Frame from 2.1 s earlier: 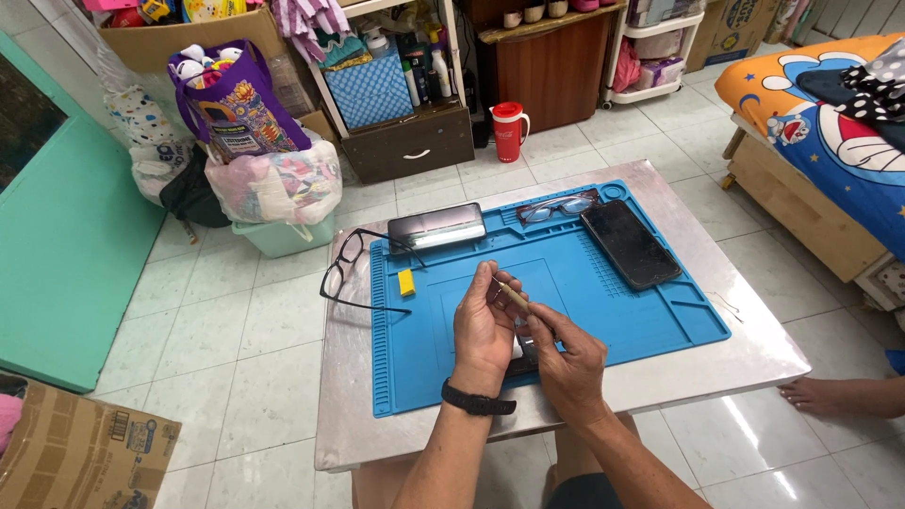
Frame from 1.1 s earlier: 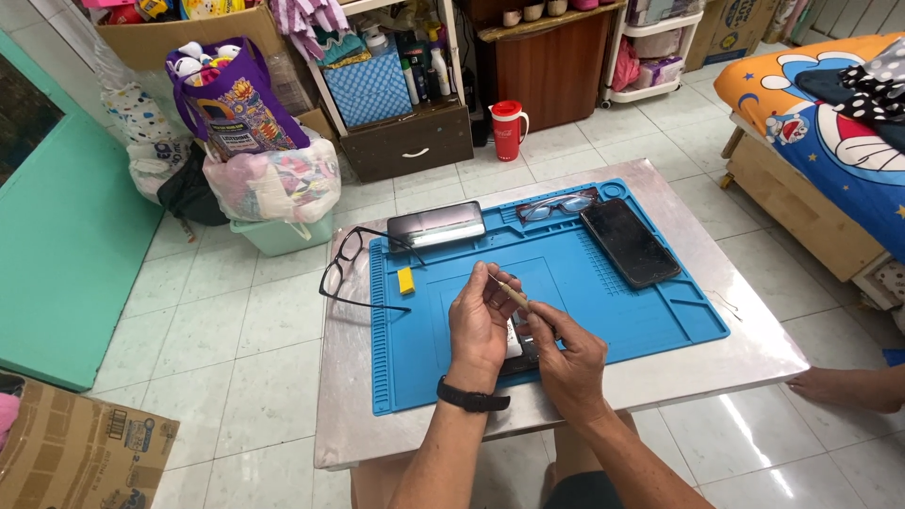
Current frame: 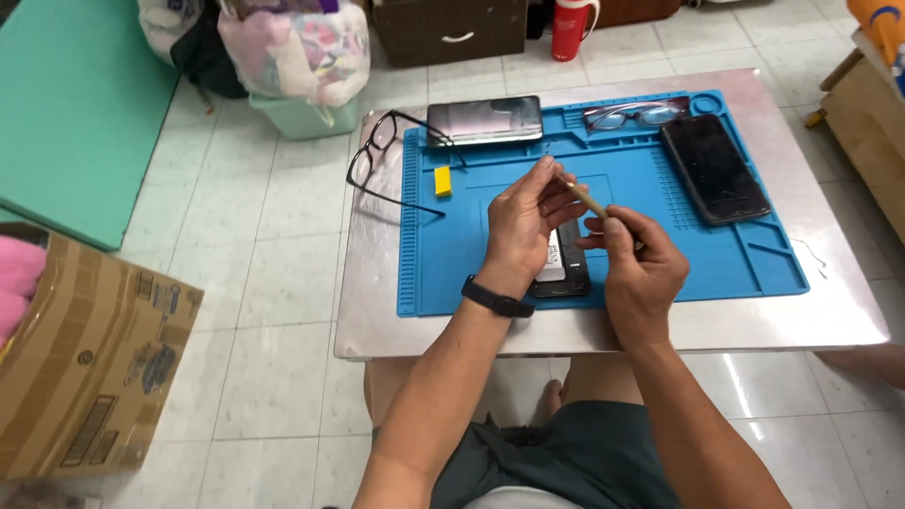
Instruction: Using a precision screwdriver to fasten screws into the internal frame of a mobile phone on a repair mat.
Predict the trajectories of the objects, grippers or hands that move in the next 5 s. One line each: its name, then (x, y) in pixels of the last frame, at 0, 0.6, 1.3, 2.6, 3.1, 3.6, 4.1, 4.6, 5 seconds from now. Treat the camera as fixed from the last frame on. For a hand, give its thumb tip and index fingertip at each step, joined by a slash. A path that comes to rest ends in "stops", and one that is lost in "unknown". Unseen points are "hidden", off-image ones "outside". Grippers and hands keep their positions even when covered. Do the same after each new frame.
gold precision screwdriver: (600, 211) (604, 209) (607, 209) (631, 227) (632, 229) (634, 228) (646, 222) stops
left hand: (548, 158)/(560, 168) (542, 159)/(563, 168) (553, 168)/(566, 171) (578, 199)/(579, 213) (579, 198)/(581, 211) (592, 202)/(591, 208) (599, 236)/(594, 235) (500, 179)/(505, 183) (495, 176)/(501, 190)
right hand: (614, 220)/(608, 208) (619, 217)/(616, 207) (624, 220)/(620, 209) (644, 233)/(655, 204) (649, 232)/(655, 212) (650, 232)/(658, 210) (667, 226)/(675, 207) (673, 223)/(682, 201) (673, 223)/(681, 201)

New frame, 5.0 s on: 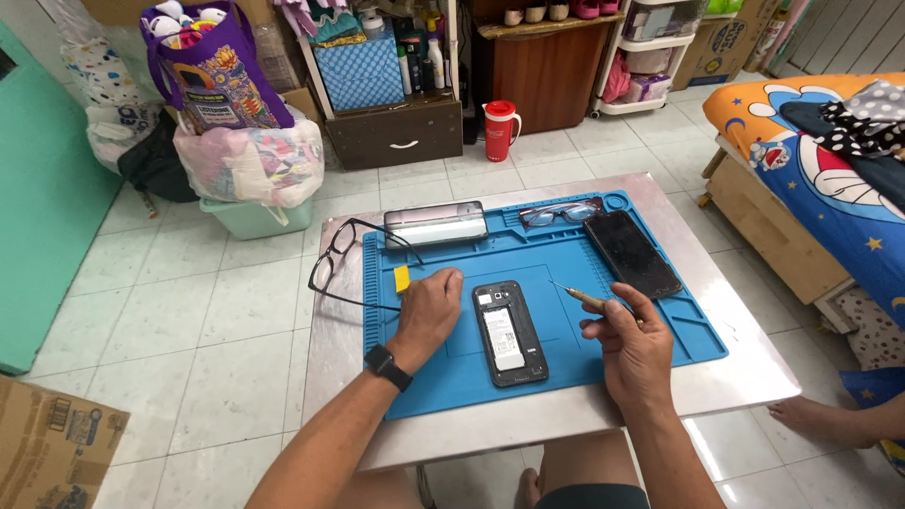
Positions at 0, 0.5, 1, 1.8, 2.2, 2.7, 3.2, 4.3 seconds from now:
left hand: (455, 272)/(461, 284) (465, 275)/(459, 268) (465, 272)/(466, 269) (469, 285)/(470, 280) stops

